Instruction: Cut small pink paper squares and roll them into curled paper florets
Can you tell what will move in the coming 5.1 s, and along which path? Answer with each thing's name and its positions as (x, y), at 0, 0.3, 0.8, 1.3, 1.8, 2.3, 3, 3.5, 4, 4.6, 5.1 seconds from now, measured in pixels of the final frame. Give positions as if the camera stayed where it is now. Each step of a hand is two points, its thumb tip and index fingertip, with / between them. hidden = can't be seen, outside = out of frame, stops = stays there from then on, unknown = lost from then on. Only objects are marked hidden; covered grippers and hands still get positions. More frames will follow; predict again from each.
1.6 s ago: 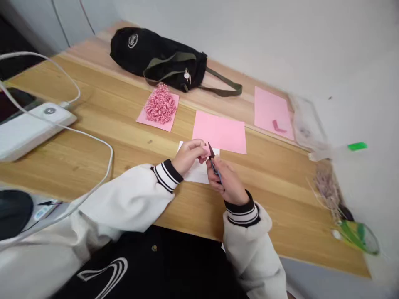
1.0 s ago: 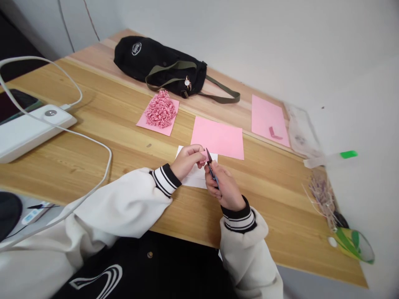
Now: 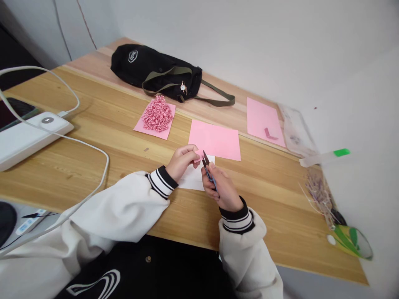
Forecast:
blue thread snips: (208, 170) (208, 170) (209, 170) (208, 170) (207, 170) (208, 170) (208, 170) (227, 167) (240, 166) (241, 167) (242, 168)
small pink paper square: (199, 155) (199, 155) (200, 156) (200, 156) (200, 156) (200, 157) (199, 157) (194, 151) (197, 151) (200, 152) (206, 162)
left hand: (199, 158)/(197, 160) (199, 156)/(195, 159) (200, 158)/(197, 161) (200, 159)/(198, 162) (200, 159)/(198, 162) (200, 159)/(198, 162) (200, 159)/(197, 163) (196, 152)/(192, 156) (197, 149)/(197, 150) (196, 153)/(203, 151) (205, 161)/(208, 157)

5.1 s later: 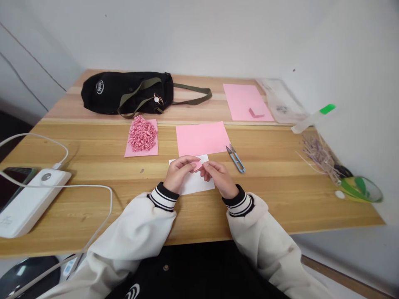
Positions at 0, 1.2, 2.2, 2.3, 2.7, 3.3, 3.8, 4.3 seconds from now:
left hand: (196, 165)/(198, 160) (204, 168)/(202, 175) unknown

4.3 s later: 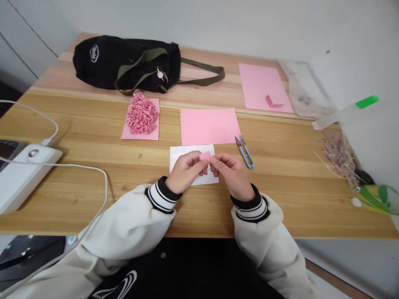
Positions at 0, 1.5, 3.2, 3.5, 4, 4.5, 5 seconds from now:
small pink paper square: (205, 156) (205, 119) (205, 122) (205, 123) (205, 120) (208, 122) (207, 122)
left hand: (211, 161)/(206, 169) (204, 116)/(199, 122) (205, 119)/(198, 122) (205, 118)/(199, 121) (205, 118)/(198, 121) (209, 121)/(202, 123) (207, 120)/(203, 123)
right hand: (212, 159)/(211, 165) (211, 117)/(205, 126) (208, 121)/(205, 125) (209, 122)/(207, 125) (211, 118)/(209, 129) stops

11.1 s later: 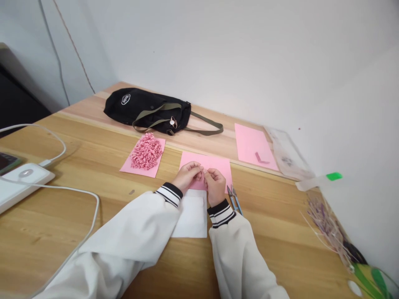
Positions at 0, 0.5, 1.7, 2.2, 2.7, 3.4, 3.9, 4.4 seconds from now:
left hand: (205, 168)/(201, 169) (204, 167)/(201, 169) (204, 168)/(202, 169) (203, 168)/(201, 168) (204, 167)/(201, 168) (203, 173)/(199, 167) (198, 181)/(199, 179) (199, 178)/(200, 178)
right hand: (204, 171)/(206, 173) (204, 170)/(206, 174) (204, 171)/(208, 174) (202, 172)/(207, 172) (204, 171)/(206, 174) (203, 173)/(206, 175) (201, 176)/(202, 177) (204, 177)/(202, 181)

